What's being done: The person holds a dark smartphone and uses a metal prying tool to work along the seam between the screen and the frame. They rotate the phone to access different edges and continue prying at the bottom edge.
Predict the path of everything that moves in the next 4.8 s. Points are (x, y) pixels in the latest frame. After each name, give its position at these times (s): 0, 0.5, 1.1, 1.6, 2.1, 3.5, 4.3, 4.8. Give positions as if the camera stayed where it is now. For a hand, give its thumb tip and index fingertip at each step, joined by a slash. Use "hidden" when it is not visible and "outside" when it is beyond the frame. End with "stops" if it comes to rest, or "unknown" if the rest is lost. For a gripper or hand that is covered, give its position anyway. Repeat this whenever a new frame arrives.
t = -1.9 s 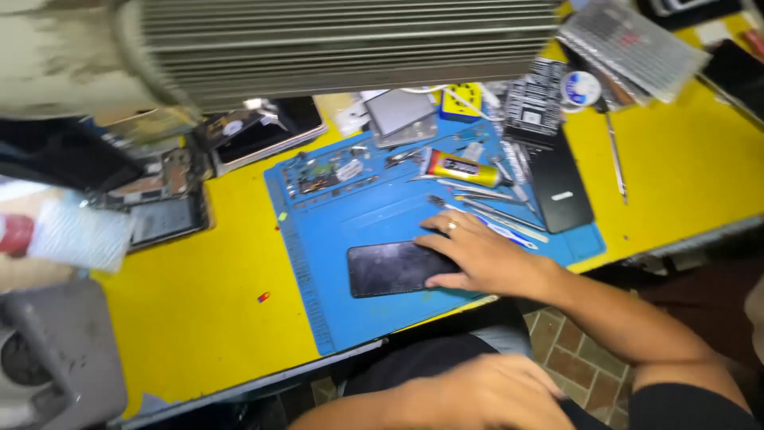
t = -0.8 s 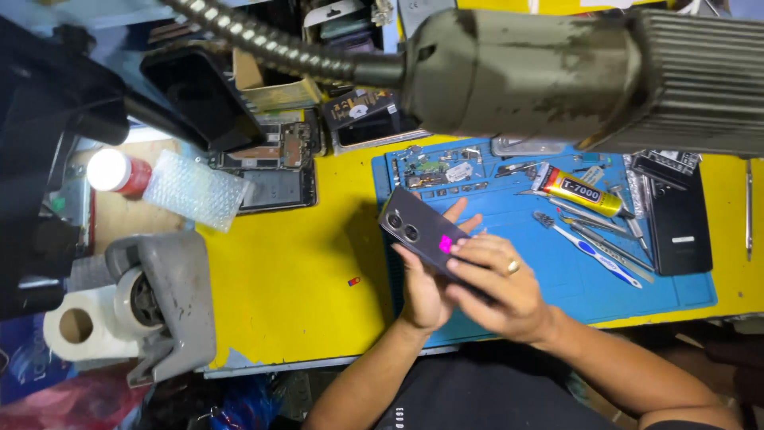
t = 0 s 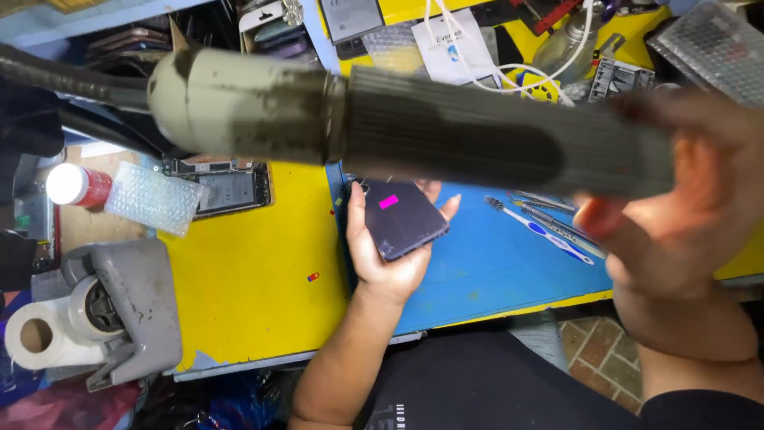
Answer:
dark smartphone with pink sticker: (394, 210) (386, 176) (393, 197) (401, 206) (406, 212) (375, 196) (396, 209) (399, 208)
gray ribbed gooseneck desk lamp: (412, 124) (355, 204) (428, 85) (416, 94) stops
left hand: (354, 184)/(391, 170) (342, 182)/(380, 166) (343, 179)/(413, 167) (388, 193)/(365, 166) (390, 203)/(373, 171) (320, 181)/(383, 163) (353, 217)/(437, 195) (351, 207)/(438, 196)
right hand: (584, 209)/(661, 107) (509, 288)/(555, 216) (594, 173)/(646, 76) (463, 248)/(449, 217) (465, 257)/(454, 228) (477, 261)/(466, 255) (473, 262)/(461, 255) (472, 263)/(460, 256)

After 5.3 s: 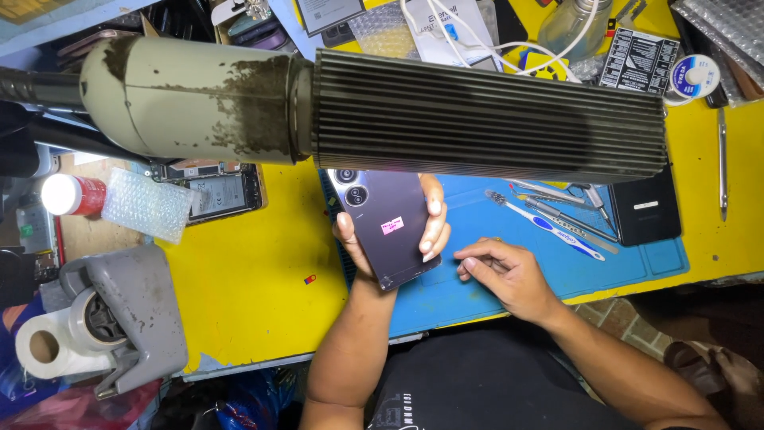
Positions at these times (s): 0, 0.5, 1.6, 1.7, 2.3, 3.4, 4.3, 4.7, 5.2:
dark smartphone with pink sticker: (383, 216) (379, 217) (377, 226) (356, 170) (364, 174) (391, 197) (393, 209) (382, 213) (389, 210)
gray ribbed gooseneck desk lamp: (376, 112) (376, 112) (368, 162) (332, 219) (311, 236) hidden hidden hidden hidden
left hand: (336, 216)/(423, 202) (326, 219)/(419, 202) (325, 206)/(402, 191) (332, 197)/(405, 183) (351, 190)/(405, 183) (345, 178)/(421, 140) (358, 215)/(404, 153) (348, 236)/(387, 151) (366, 216)/(391, 159)
right hand: (469, 262)/(456, 255) (467, 261)/(456, 255) (570, 283)/(600, 194) (528, 324)/(547, 256) (532, 301)/(513, 226) (586, 49)/(608, 2) (417, 287)/(418, 265) (423, 284)/(417, 274) (422, 267)/(422, 272)

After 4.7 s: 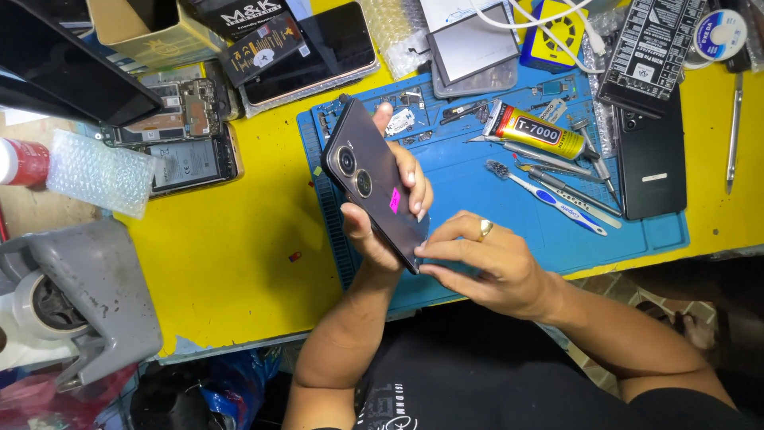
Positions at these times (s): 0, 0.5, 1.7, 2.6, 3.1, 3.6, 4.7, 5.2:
dark smartphone with pink sticker: (377, 185) (385, 182) (375, 186) (383, 189) (388, 179) (394, 187) (391, 216) (390, 219)
left hand: (340, 212)/(382, 112) (360, 189)/(387, 121) (333, 196)/(384, 109) (371, 201)/(362, 120) (337, 157)/(425, 110) (336, 162)/(438, 117) (354, 220)/(369, 141) (319, 216)/(388, 140)
right hand: (424, 265)/(418, 254) (426, 248)/(425, 252) (418, 258)/(417, 256) (433, 262)/(435, 254) (476, 224)/(467, 220) (464, 267)/(468, 244) (491, 244)/(488, 231) (486, 259)/(486, 246)

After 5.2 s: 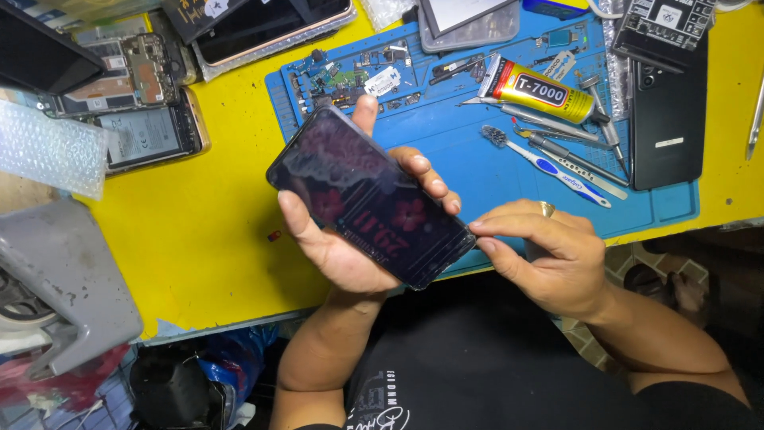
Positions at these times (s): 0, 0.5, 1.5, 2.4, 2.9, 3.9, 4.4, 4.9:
dark smartphone with pink sticker: (370, 198) (366, 191) (377, 197) (391, 201) (415, 206) (496, 168) (525, 180) (502, 164)
left hand: (286, 198)/(366, 103) (278, 188)/(355, 103) (328, 206)/(389, 164) (353, 201)/(406, 172) (372, 190)/(432, 173) (411, 218)/(409, 204) (423, 240)/(421, 228) (417, 231)/(423, 220)
right hand: (481, 240)/(480, 226) (432, 286)/(436, 241) (452, 253)/(455, 231) (425, 276)/(417, 259) (444, 275)/(426, 258) (464, 246)/(465, 212) (458, 247)/(459, 240) (478, 238)/(453, 231)

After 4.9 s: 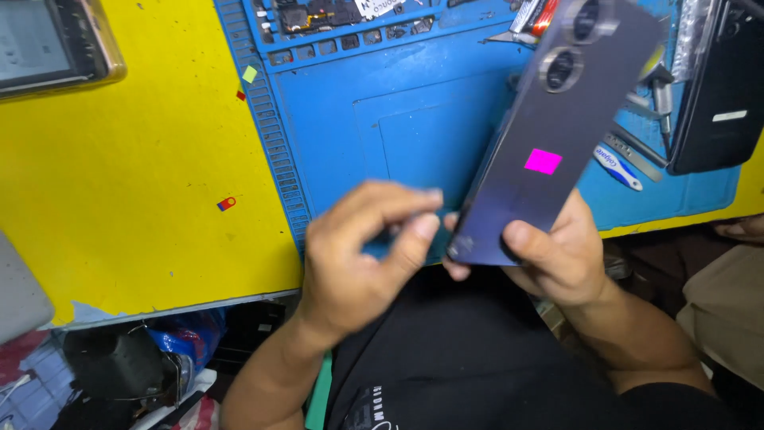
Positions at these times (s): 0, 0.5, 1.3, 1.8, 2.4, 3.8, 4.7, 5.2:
dark smartphone with pink sticker: (554, 131) (433, 155) (406, 169) (436, 169) (441, 178) (387, 133) (377, 153) (459, 145)
left hand: (428, 219)/(435, 203) (439, 163)/(436, 124) (438, 179)/(426, 162) (446, 168)/(436, 134) (437, 152)/(453, 118) (400, 141)/(314, 113) (378, 163)/(298, 131) (481, 149)/(425, 66)
right hand: (511, 233)/(471, 217) (486, 241)/(410, 287) (525, 222)/(438, 287) (482, 245)/(444, 236) (494, 235)/(453, 240) (495, 241)/(516, 224) (504, 234)/(515, 231) (482, 162)/(417, 177)

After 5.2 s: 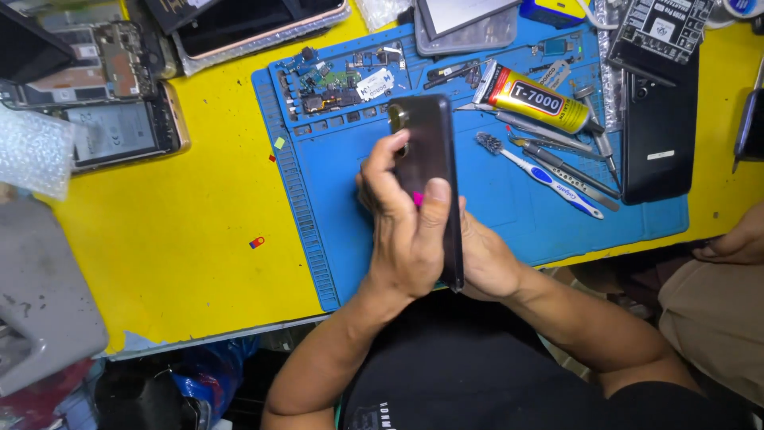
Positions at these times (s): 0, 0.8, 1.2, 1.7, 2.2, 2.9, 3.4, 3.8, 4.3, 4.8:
dark smartphone with pink sticker: (432, 185) (410, 93) (341, 93) (335, 100) (355, 105) (356, 101) (356, 104) (355, 105) (358, 107) (363, 111)
left hand: (437, 185)/(399, 134) (421, 108)/(407, 66) (334, 100)/(326, 61) (314, 118)/(373, 76) (330, 108)/(392, 80) (338, 101)/(377, 72) (339, 102)/(364, 75) (342, 104)/(365, 75) (346, 104)/(369, 76) (342, 105)/(385, 83)
right hand: (457, 199)/(407, 212) (452, 91)/(431, 47) (430, 172)/(416, 144) (429, 196)/(426, 169) (430, 201)/(428, 176) (434, 199)/(425, 178) (438, 192)/(426, 176) (441, 192)/(429, 176) (443, 193)/(430, 171) (448, 202)/(432, 181)

